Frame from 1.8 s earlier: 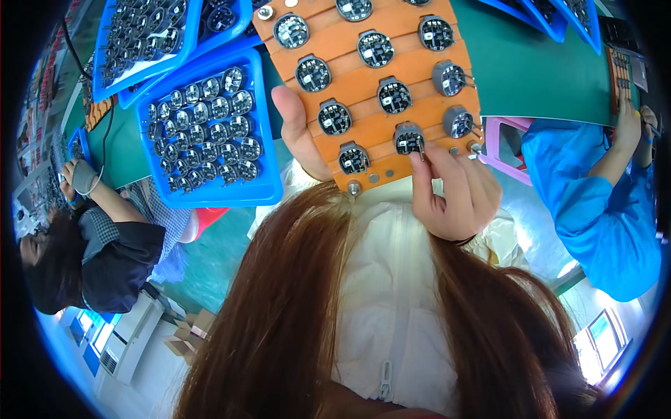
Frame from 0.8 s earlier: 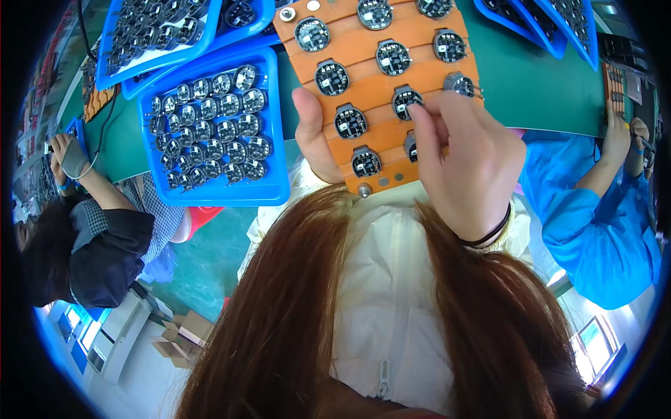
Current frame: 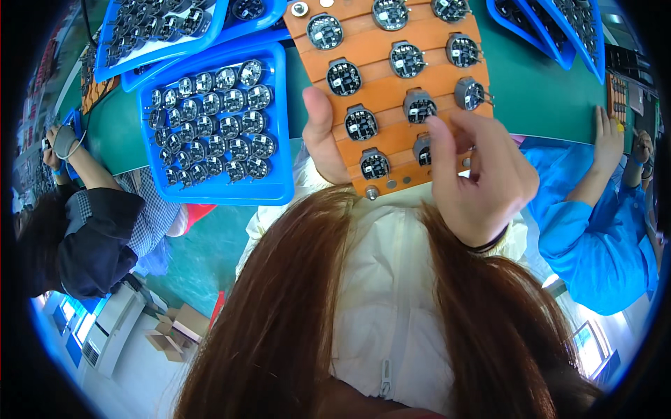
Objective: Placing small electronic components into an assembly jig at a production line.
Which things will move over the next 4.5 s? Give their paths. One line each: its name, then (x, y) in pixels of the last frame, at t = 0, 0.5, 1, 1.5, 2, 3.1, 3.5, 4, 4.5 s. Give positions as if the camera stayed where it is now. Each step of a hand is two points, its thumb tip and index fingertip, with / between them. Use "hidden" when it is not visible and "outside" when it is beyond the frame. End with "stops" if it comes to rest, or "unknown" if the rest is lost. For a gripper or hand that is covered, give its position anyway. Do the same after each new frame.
orange jig with watch cases: (418, 90) (417, 94) (414, 90) (399, 89) (407, 94) (386, 102) (379, 113) (380, 135) (384, 142)
right hand: (441, 118)/(453, 121) (464, 80)/(471, 77) (427, 49)/(454, 66) (403, 64)/(433, 76) (391, 28)/(421, 20) outside/(467, 12) (300, 24)/(355, 46) (185, 40)/(293, 61) (237, 61)/(302, 65)

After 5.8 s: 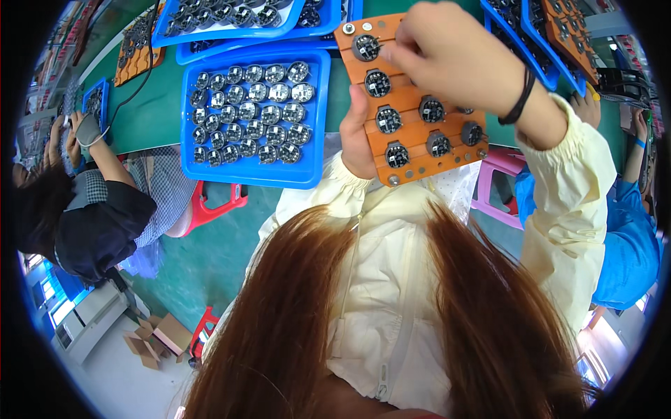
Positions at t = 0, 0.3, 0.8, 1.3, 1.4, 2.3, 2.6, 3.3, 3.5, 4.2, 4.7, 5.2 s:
orange jig with watch cases: (427, 92) (425, 89) (425, 94) (420, 98) (421, 97) (435, 94) (432, 92) (426, 95) (427, 94) (429, 92) (451, 99) (491, 127)
left hand: (347, 86)/(408, 65) (347, 81)/(406, 61) (333, 88)/(403, 64) (322, 90)/(403, 60) (324, 88)/(405, 59) (362, 80)/(416, 60) (357, 82)/(407, 61) (351, 80)/(407, 65) (353, 79)/(410, 65) (351, 79)/(413, 65) (367, 78)/(429, 61) (455, 138)/(482, 99)
right hand: (392, 55)/(412, 52) (389, 70)/(408, 74) (386, 66)/(403, 76) (410, 121)/(430, 130) (408, 126)/(430, 134) (418, 124)/(433, 135) (402, 126)/(424, 136) (411, 179)/(419, 171) (400, 171)/(417, 166) (405, 159)/(421, 168) (490, 200)/(490, 203) (569, 163)/(562, 146)

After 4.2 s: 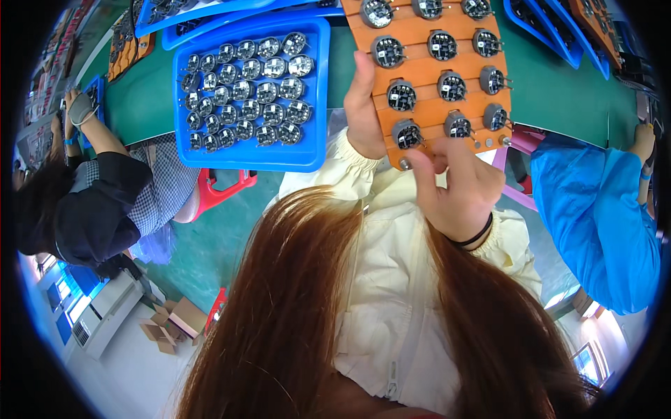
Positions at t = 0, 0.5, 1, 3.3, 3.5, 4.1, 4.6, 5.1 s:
orange jig with watch cases: (446, 66) (477, 78) (536, 121) (238, 131) (234, 128) (293, 275) (398, 273) (399, 307)
left hand: (348, 52)/(425, 33) (368, 49)/(446, 28) (483, 127)/(510, 78) (200, 121)/(209, 82) (198, 124)/(206, 87) (194, 163)/(206, 114) (227, 152)/(286, 100) (232, 210)/(250, 135)
right hand: (418, 148)/(437, 160) (518, 204)/(517, 207) (599, 160)/(592, 139) (515, 130)/(476, 102) (514, 127)/(476, 102) (503, 128)/(457, 94) (432, 64)/(378, 64) (444, 99)/(400, 56)

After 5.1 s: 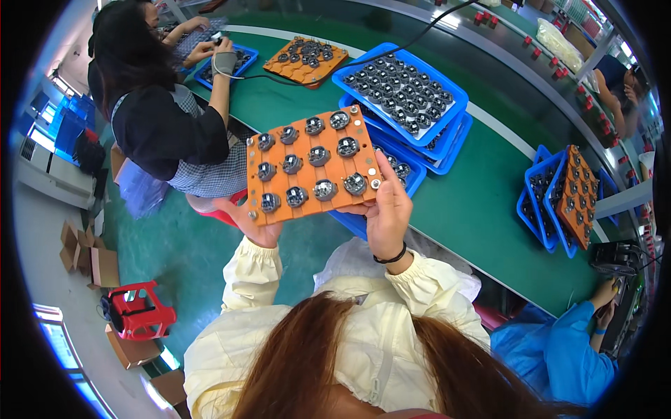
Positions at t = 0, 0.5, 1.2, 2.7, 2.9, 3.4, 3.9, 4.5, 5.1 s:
orange jig with watch cases: (306, 162) (283, 146) (278, 128) (273, 91) stops
orange jig with watch cases: (578, 196) (578, 196) (578, 196) (578, 196) (578, 196) (578, 196) (567, 163) (569, 176) (548, 188)
left hand: (214, 200)/(264, 164) (254, 187)/(258, 156) (237, 145)/(250, 129) (249, 150)/(261, 152) (277, 178)/(287, 186) (362, 235)/(359, 235) (420, 250)/(420, 250) (455, 217)/(452, 226) (421, 239)/(469, 205)
right hand: (387, 180)/(375, 155) (330, 185)/(345, 155) (341, 203)/(337, 181) (408, 230)/(400, 209) (486, 238)/(479, 227) (568, 227)/(569, 222) (562, 189)/(554, 195) (568, 204)/(554, 207) (528, 246)/(513, 233)

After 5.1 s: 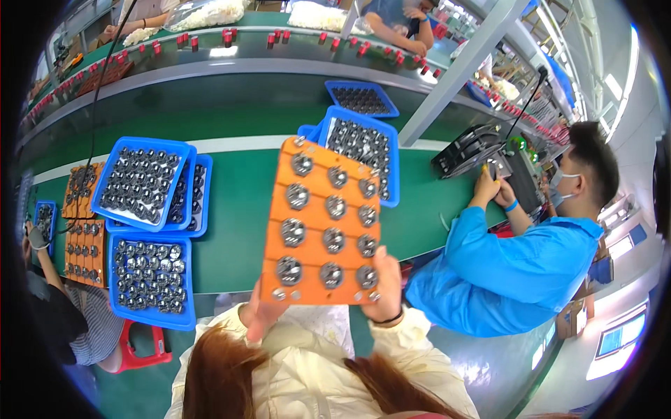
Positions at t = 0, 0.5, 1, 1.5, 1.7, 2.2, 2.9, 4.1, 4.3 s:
orange jig with watch cases: (327, 223) (280, 265) (275, 272) (270, 277) hidden hidden hidden (255, 245) (265, 255)
blue tray of watch cases: (361, 100) (361, 100) (361, 100) (346, 104) (340, 107) (336, 94) (366, 86) (356, 137) (356, 137)
left hand: (258, 325)/(287, 257) (218, 298)/(262, 261) unknown
right hand: (386, 244)/(361, 241) (307, 318)/(300, 321) (433, 141)/(426, 143) (387, 122)/(389, 124) (380, 120)/(382, 123) (375, 104)/(374, 102) (414, 129)/(410, 125) (344, 230)/(331, 238) (342, 229)/(313, 227)

